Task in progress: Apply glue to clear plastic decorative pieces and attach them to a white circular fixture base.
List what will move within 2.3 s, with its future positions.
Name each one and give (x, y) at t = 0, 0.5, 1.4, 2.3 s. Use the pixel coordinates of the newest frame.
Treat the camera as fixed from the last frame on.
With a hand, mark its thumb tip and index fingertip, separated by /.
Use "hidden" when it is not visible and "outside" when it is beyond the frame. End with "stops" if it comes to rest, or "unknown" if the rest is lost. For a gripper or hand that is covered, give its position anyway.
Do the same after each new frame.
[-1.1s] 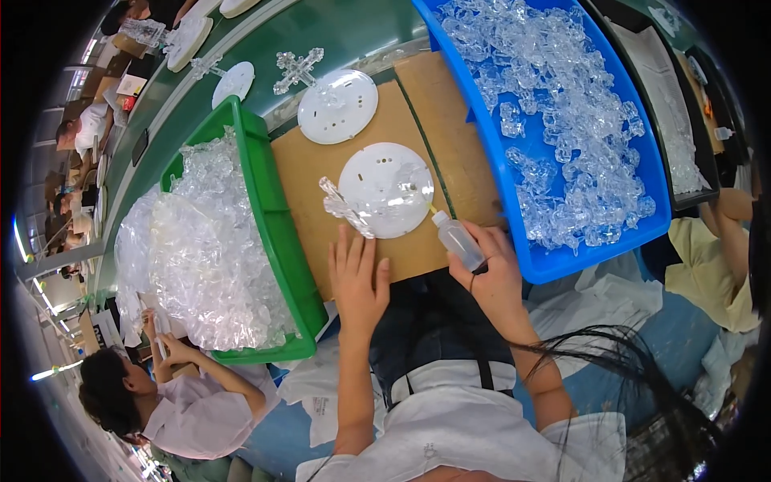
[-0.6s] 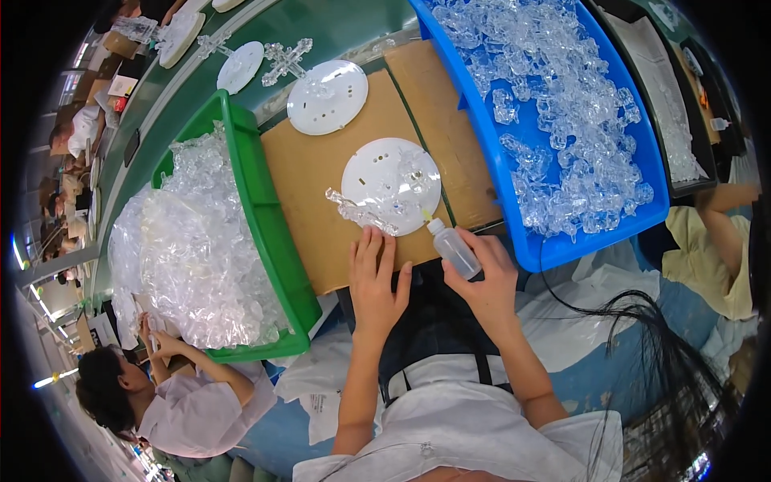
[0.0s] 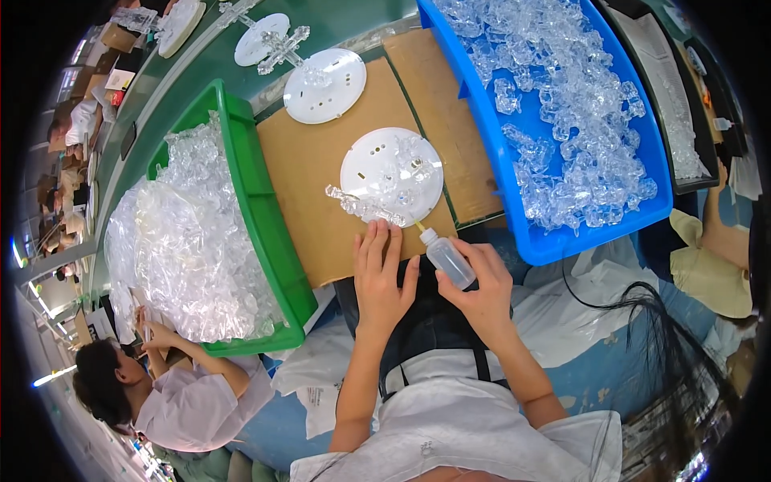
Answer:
white round base with clear cross and decorations: (392, 176) (396, 177) (401, 162) (216, 21)
small glue squeeze bottle: (448, 259) (463, 256) (460, 172) (452, 159)
left hand: (413, 258)/(396, 226) (411, 256)/(397, 225) (403, 204)/(344, 163) (174, 6)/outside
right hand: (445, 272)/(455, 241) (461, 267)/(470, 236) (445, 178)/(480, 152) (516, 8)/outside

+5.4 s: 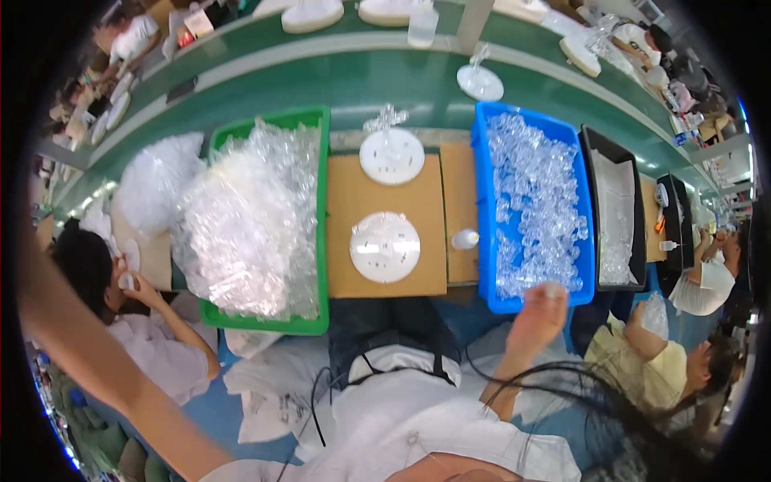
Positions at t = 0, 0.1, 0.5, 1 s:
white plastic tie strap: (552, 292) (490, 258) (383, 287) (611, 406)
right hand: (550, 301)/(551, 288) (498, 280)/(500, 270) (403, 279)/(411, 270) (594, 404)/(601, 392)

